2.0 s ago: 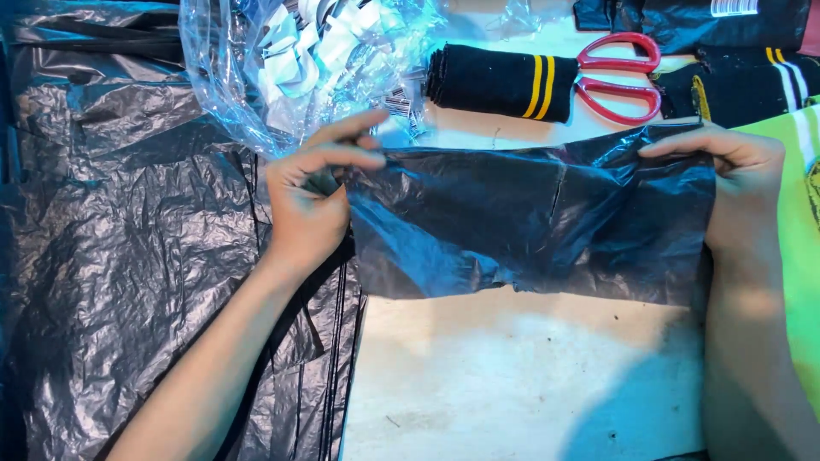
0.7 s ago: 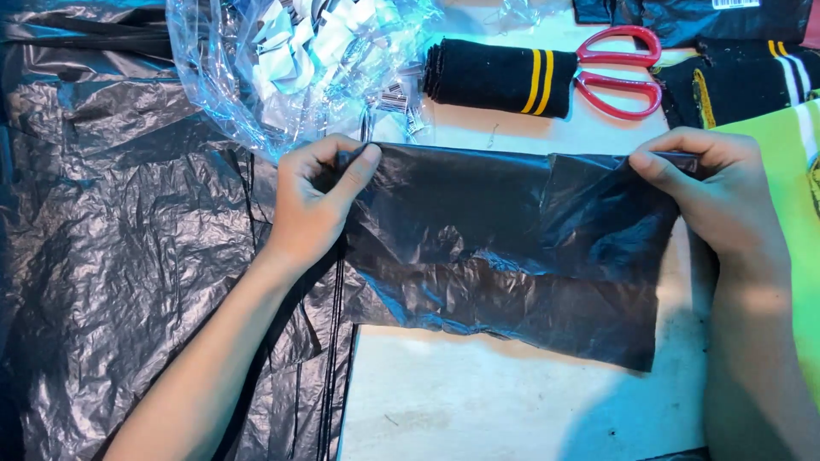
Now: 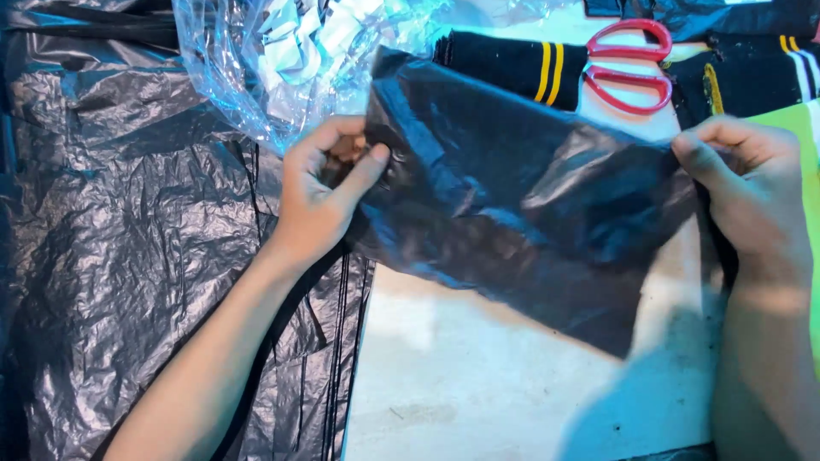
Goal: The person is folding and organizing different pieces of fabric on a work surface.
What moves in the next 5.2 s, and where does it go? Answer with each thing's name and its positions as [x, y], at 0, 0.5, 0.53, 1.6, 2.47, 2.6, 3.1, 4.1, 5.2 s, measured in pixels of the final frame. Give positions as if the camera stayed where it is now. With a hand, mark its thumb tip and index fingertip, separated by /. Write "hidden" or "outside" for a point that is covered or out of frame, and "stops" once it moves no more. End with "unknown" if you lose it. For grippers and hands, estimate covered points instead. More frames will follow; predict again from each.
small black plastic sheet: [519, 205] [478, 288] [475, 284] [481, 168] [106, 175] [110, 187] [119, 193] stops
left hand: [384, 150]/[387, 138] [366, 164]/[389, 170] [363, 160]/[387, 163] [330, 136]/[347, 186] [406, 204]/[413, 204] [412, 212]/[422, 209] [443, 226]/[449, 200] [454, 241]/[465, 216] [464, 239]/[487, 202]
right hand: [673, 144]/[674, 157] [466, 227]/[453, 209] [468, 217]/[457, 203] [526, 99]/[535, 107] [121, 58]/[139, 66] [104, 104]/[187, 38] [103, 260]/[111, 185] [487, 139]/[486, 130] outside

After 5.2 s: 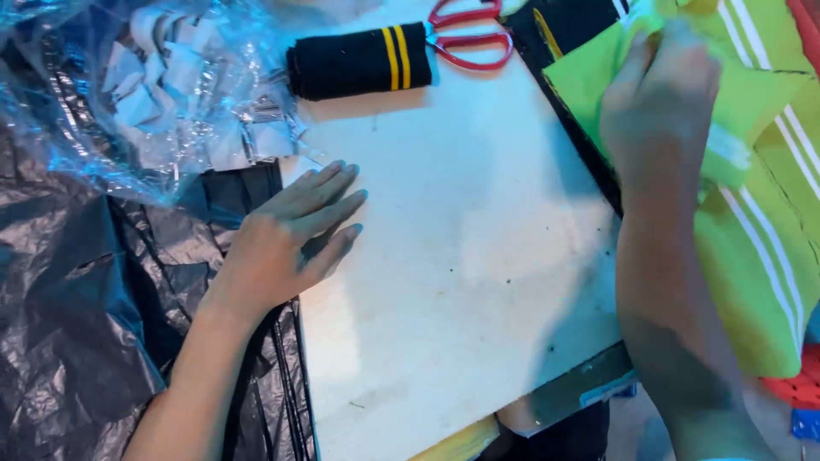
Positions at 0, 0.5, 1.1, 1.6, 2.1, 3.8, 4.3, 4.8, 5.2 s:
green fabric strip with white stripes: [724, 113] [349, 196] [374, 220] [347, 226] [342, 227] [350, 203] [381, 198] [399, 194] [340, 214]
left hand: [355, 232]/[365, 192] [332, 232]/[322, 173] [329, 223]/[319, 197] [290, 215]/[270, 232] [179, 199]/[253, 204] [214, 178]/[225, 241] [233, 170]/[248, 235] [233, 163]/[255, 216] [219, 170]/[240, 211]
right hand: [647, 35]/[648, 64] [375, 243]/[356, 213] [457, 124]/[466, 121] [410, 229]/[402, 145] [418, 158]/[415, 132] [427, 138]/[442, 79] unknown

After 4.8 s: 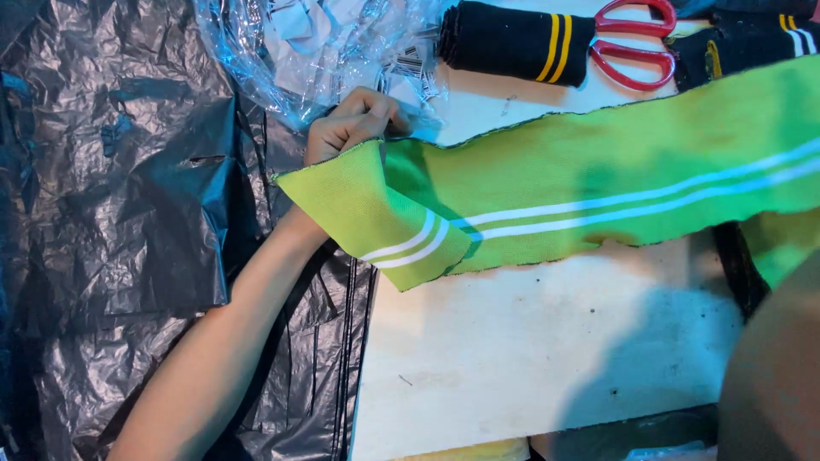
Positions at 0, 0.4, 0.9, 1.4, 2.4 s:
green fabric strip with white stripes: [570, 186] [557, 186] [564, 182] [593, 177] [581, 179]
left hand: [388, 103]/[388, 162] [376, 105]/[376, 153] [389, 136]/[419, 158] [400, 151]/[425, 127] [383, 180]/[406, 165]
right hand: [719, 99]/[725, 112] [371, 262]/[385, 224] [437, 182]/[444, 213] [458, 148]/[473, 132] [391, 264]/[474, 137]

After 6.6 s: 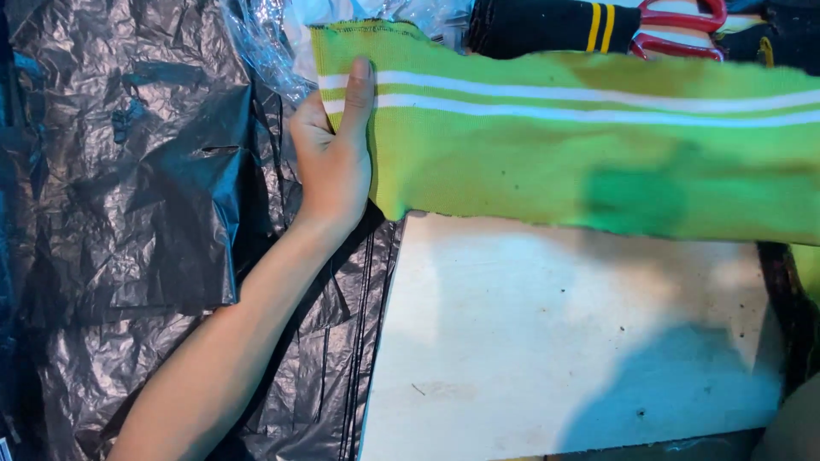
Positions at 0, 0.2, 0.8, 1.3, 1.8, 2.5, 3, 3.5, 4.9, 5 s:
green fabric strip with white stripes: [570, 143] [568, 158] [607, 154] [644, 144] [646, 145] [635, 147] [642, 148] [619, 151] [612, 156] [612, 152]
left hand: [357, 77]/[386, 76] [361, 78]/[388, 86] [380, 90]/[401, 138] [412, 100]/[430, 109] [383, 83]/[375, 64] [392, 87]/[357, 83] [374, 102]/[379, 73] [436, 138]/[423, 93] [379, 144]/[412, 100] [386, 144]/[415, 106]

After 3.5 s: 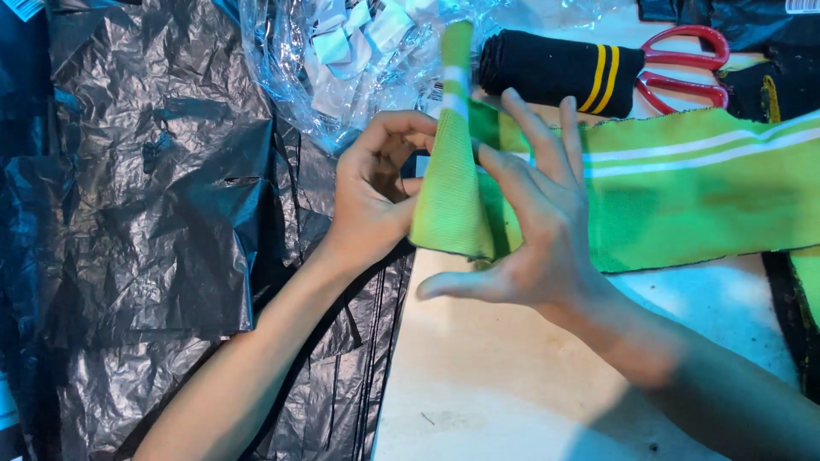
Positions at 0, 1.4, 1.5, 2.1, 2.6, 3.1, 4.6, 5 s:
green fabric strip with white stripes: [621, 190] [615, 191] [615, 188] [642, 179] [645, 179] [635, 183] [651, 182] [652, 183]
left hand: [445, 173]/[433, 131] [390, 173]/[422, 133] [396, 174]/[425, 139] [450, 162]/[446, 109] [462, 187]/[455, 136] [454, 182]/[435, 83] [486, 222]/[504, 192] [483, 239]/[505, 197]
right hand: [418, 297]/[471, 155] [504, 196]/[488, 116] [493, 181]/[474, 124] [526, 140]/[530, 113] [528, 142]/[548, 118] [501, 177]/[482, 158] [556, 157]/[577, 102] [542, 162]/[567, 111]

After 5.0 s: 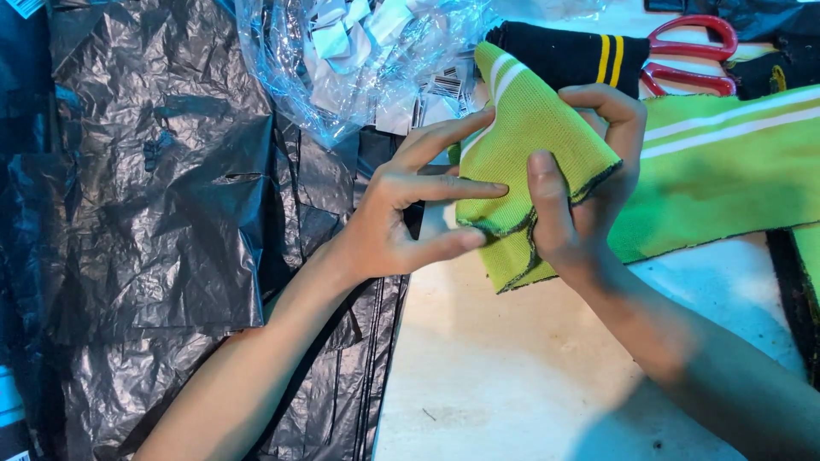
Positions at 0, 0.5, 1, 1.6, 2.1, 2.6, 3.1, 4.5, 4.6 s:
green fabric strip with white stripes: [653, 177] [652, 175] [637, 177] [652, 177] [539, 155] [617, 182] [619, 177] [630, 178] [629, 178]
left hand: [482, 235]/[504, 192] [452, 172]/[430, 98] [442, 153]/[425, 88] [399, 137]/[372, 79] [448, 160]/[459, 119] [390, 196]/[461, 118] [361, 181]/[365, 186] [384, 132]/[395, 123] [382, 120]/[392, 139]
right hand: [540, 156]/[567, 104] [576, 226]/[549, 147] [535, 237]/[521, 151] [546, 145]/[556, 116] [577, 170]/[600, 144] [456, 204]/[451, 170] [431, 189]/[500, 93] [487, 142]/[509, 108] [486, 142]/[529, 129]

